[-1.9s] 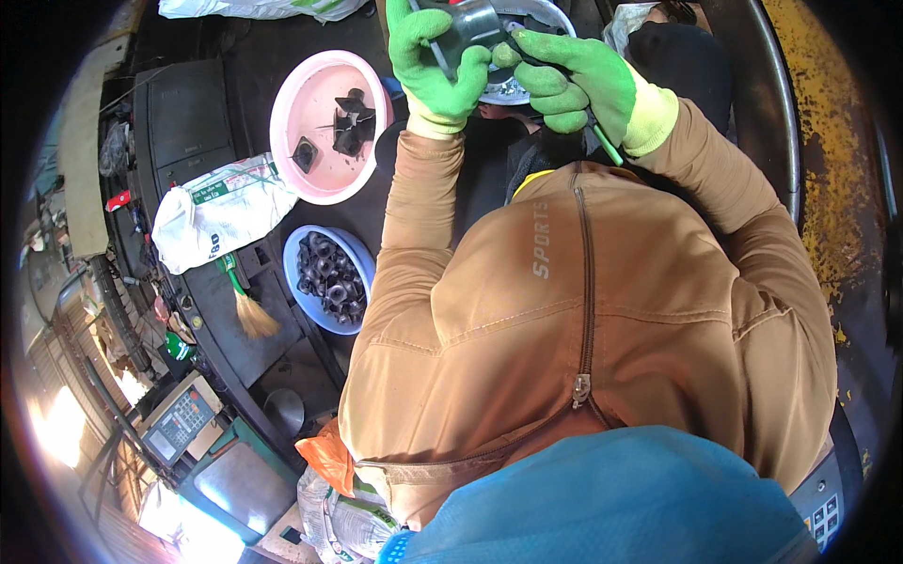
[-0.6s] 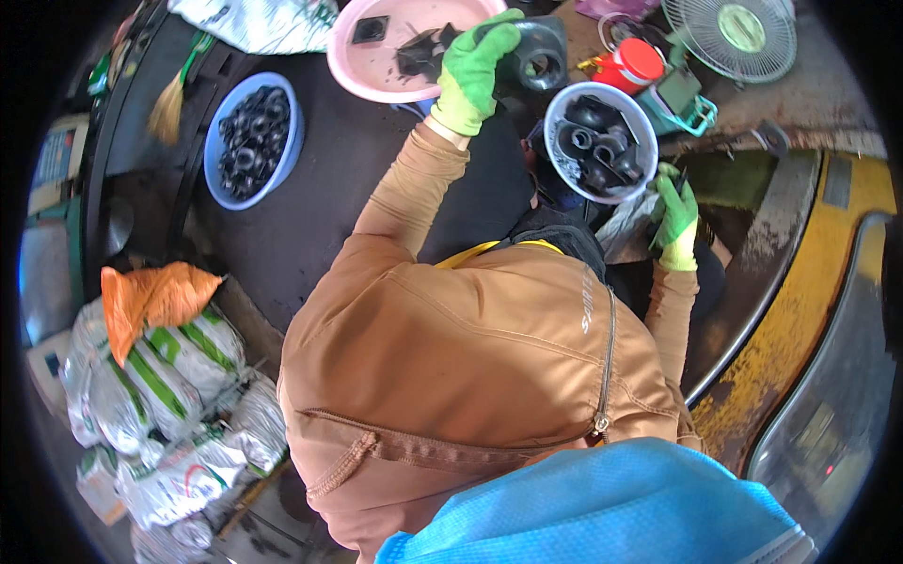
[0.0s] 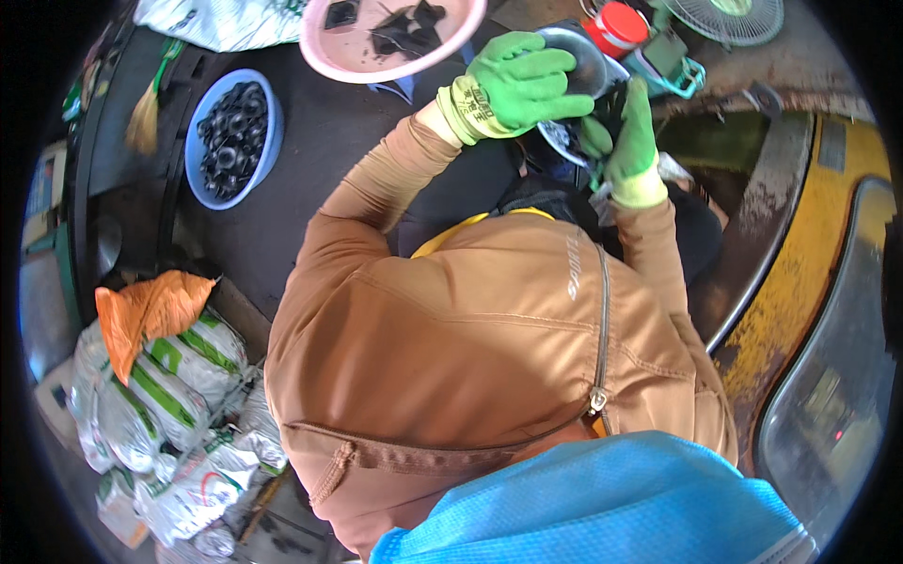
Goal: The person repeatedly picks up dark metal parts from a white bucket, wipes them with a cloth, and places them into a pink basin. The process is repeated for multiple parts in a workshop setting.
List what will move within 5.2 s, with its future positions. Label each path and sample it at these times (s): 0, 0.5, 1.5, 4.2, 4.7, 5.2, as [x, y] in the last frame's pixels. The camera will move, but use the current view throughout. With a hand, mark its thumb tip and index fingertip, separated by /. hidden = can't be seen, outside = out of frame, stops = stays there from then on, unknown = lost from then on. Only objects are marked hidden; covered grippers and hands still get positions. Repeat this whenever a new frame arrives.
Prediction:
green-handled trimming knife: [610, 127] [609, 132] [685, 92] [650, 157] [639, 174] hidden
black square-flanged horn part: [571, 65] [558, 85] [558, 89] hidden hidden hidden
black square-flanged horn part: hidden hidden hidden [557, 108] [630, 125] [643, 152]
left hand: [547, 98]/[583, 102] [585, 115]/[587, 50] [561, 130]/[581, 79] [565, 115]/[563, 89] [639, 148]/[658, 99] [666, 178]/[666, 129]
right hand: [624, 87]/[588, 82] [600, 89]/[589, 79] [660, 69]/[656, 61] [657, 130]/[646, 126] [662, 133]/[634, 121] [635, 156]/[637, 116]

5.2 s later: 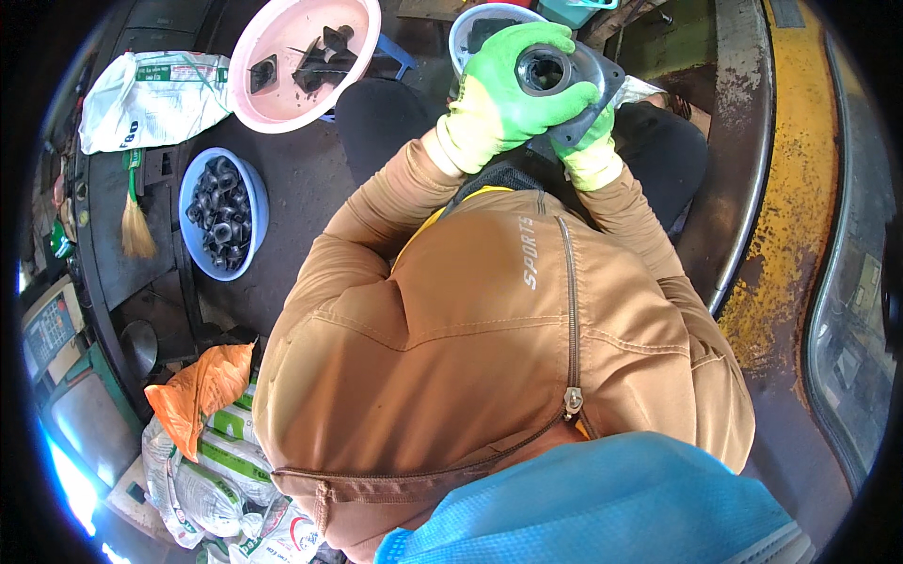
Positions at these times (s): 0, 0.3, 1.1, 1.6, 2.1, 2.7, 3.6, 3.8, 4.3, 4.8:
green-handled trimming knife: hidden hidden hidden hidden hidden hidden [586, 110] [605, 100] [602, 57] [596, 72]
black square-flanged horn part: [559, 82] [557, 94] [570, 61] [567, 90] [545, 130] [571, 82] [478, 22] [531, 57] [519, 61] [517, 73]
left hand: [592, 99]/[567, 46] [576, 115]/[569, 64] [578, 97]/[579, 26] [587, 117]/[596, 70] [530, 164]/[578, 139] [595, 110]/[596, 52] [466, 8]/[508, 2] [538, 52]/[534, 26] [467, 19]/[540, 23] [506, 23]/[553, 43]
right hand: [553, 90]/[542, 48] [520, 130]/[522, 74] [537, 69]/[550, 29] [530, 112]/[534, 67] [518, 145]/[507, 91] [526, 87]/[539, 44] [599, 68]/[574, 64] [605, 60]/[582, 53] [585, 44]/[581, 31] [583, 75]/[574, 52]

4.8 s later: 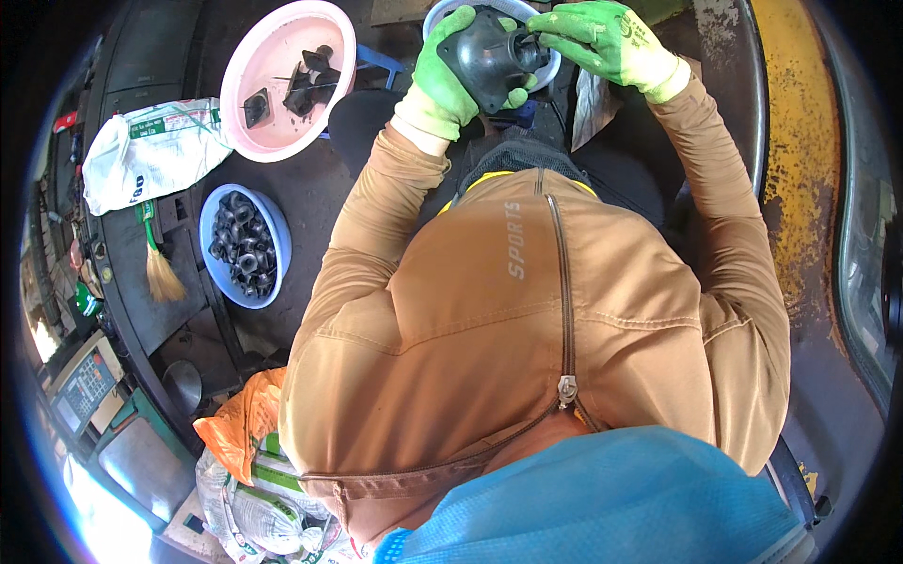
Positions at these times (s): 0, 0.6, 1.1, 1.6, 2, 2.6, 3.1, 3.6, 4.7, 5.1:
green-handled trimming knife: [564, 38] [547, 53] [556, 97] [540, 46] [538, 48] [538, 53] [546, 88] [572, 110] [584, 67] [593, 56]
black square-flanged horn part: [488, 56] [475, 47] [483, 32] [475, 26] [488, 59] [480, 39] [485, 23] [490, 24] hidden hidden
left hand: [463, 11]/[516, 19] [435, 8]/outside [456, 18]/outside [427, 22]/outside [439, 17]/[489, 4] [460, 21]/outside [491, 35]/outside [500, 47]/[490, 22] [352, 236]/[346, 236] [237, 151]/[234, 143]
right hand: [552, 44]/[537, 23] [536, 56]/[526, 37] [524, 61]/[507, 58] [524, 46]/[514, 25] [543, 64]/[527, 39] [531, 55]/[519, 36] [513, 87]/[508, 51] [555, 33]/[533, 48] [563, 23]/[550, 34] [585, 24]/[574, 26]

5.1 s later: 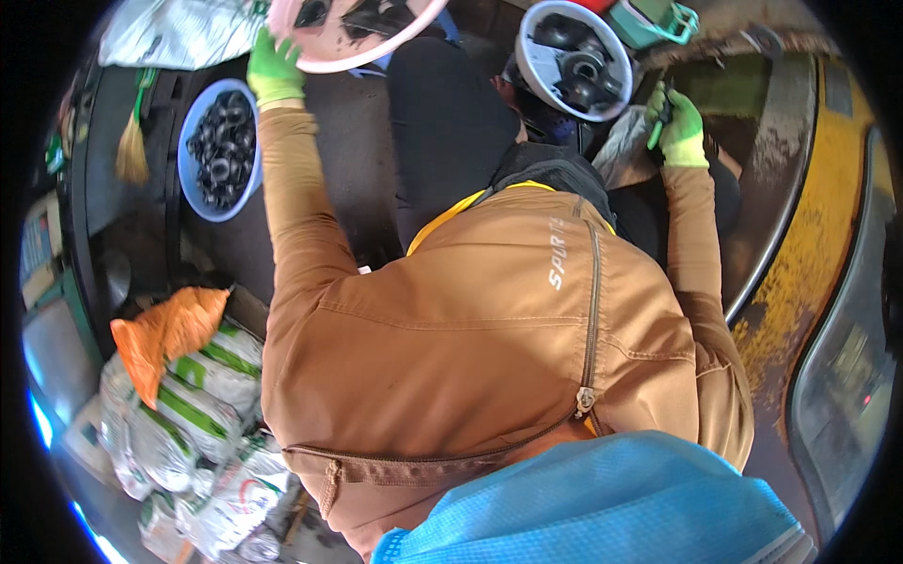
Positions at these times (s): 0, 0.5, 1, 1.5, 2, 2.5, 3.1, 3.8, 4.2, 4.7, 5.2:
black square-flanged horn part: hidden [573, 79] [612, 67] [643, 94] [644, 107] [617, 124] [660, 98] [643, 126] [656, 106] [660, 100] [651, 122]
left hand: [277, 41]/[276, 33] [581, 83]/[579, 74] [619, 90]/[626, 43] [669, 122]/[663, 69] [662, 137]/[667, 86] [615, 143]/[659, 139] [680, 126]/[681, 79] [651, 153]/[673, 133] [635, 125]/[683, 100] [681, 128]/[688, 90] [658, 150]/[681, 127]
right hand: [669, 89]/[658, 85] [673, 85]/[663, 81] [643, 77]/[634, 73] [614, 101]/[633, 74] [607, 118]/[619, 80] [597, 124]/[588, 87] [624, 95]/[645, 69] [604, 144]/[610, 94] [614, 115]/[634, 72] [627, 100]/[645, 78] [606, 142]/[618, 95]

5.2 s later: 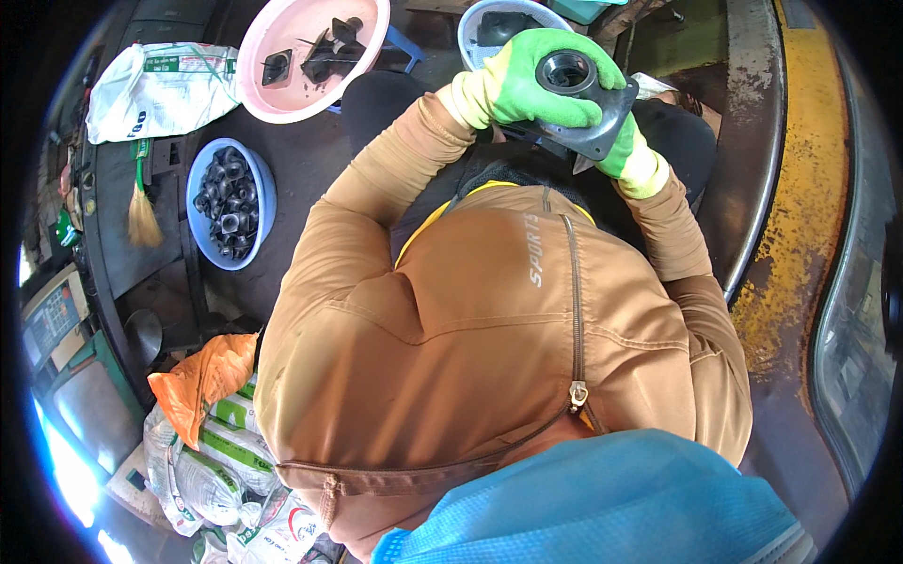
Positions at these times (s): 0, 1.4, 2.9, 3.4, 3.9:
green-handled trimming knife: hidden hidden [565, 120] [611, 81] [604, 51]
black square-flanged horn part: [578, 93] [578, 109] [538, 58] [562, 50] [525, 60]
left hand: [589, 119]/[608, 88] [583, 140]/[611, 103] [505, 33]/[591, 33] [570, 71]/[561, 15] [505, 7]/[568, 19]
right hand: [544, 127]/[541, 76] [567, 136]/[549, 86] [575, 92]/[556, 111] [604, 49]/[587, 36] [600, 55]/[598, 31]

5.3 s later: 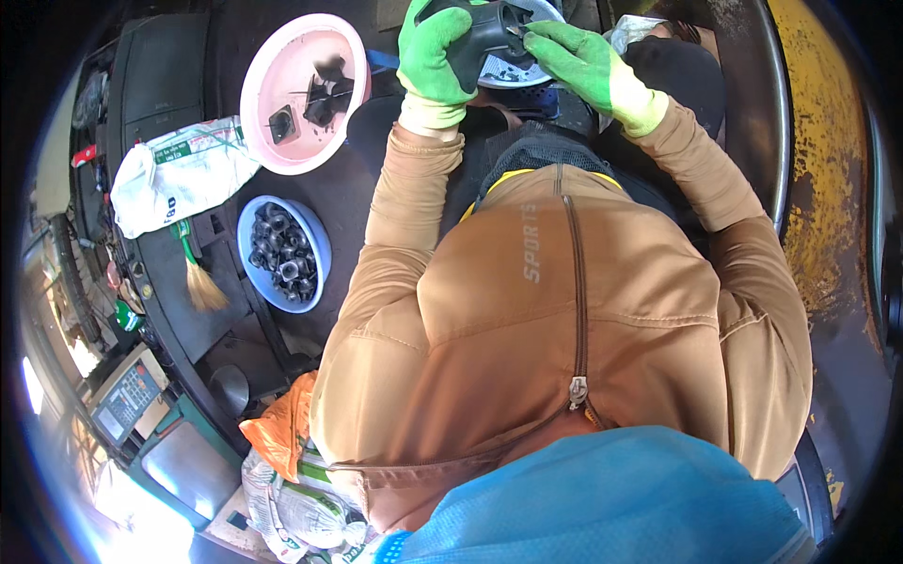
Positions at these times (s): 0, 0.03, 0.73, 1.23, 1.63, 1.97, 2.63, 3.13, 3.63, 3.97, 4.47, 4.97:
green-handled trimming knife: [550, 51] [549, 49] [580, 100] [579, 53] outside [559, 20] [551, 38] [564, 83] [612, 20] [597, 41] [601, 43] [605, 43]
black square-flanged horn part: [474, 35] [473, 34] [475, 24] [499, 32] [488, 33] [481, 29] [467, 11] [470, 19] [431, 10] [323, 67] [284, 289] hidden
left hand: [449, 14]/outside [451, 14]/outside [503, 41]/outside [515, 117]/outside [443, 8]/outside [467, 6]/outside [476, 21]/outside [509, 47]/outside [395, 12]/outside [326, 99]/[286, 94] [392, 226]/[387, 228] [318, 134]/[312, 118]
right hand: [531, 55]/[516, 30] [529, 58]/[511, 32] [537, 30]/[526, 56] [528, 16]/[501, 2] [554, 5]/outside [551, 33]/[541, 2] [534, 27]/[518, 17] [526, 43]/[509, 46] outside outside/[565, 3] [577, 2]/[568, 14] [593, 9]/[577, 14]

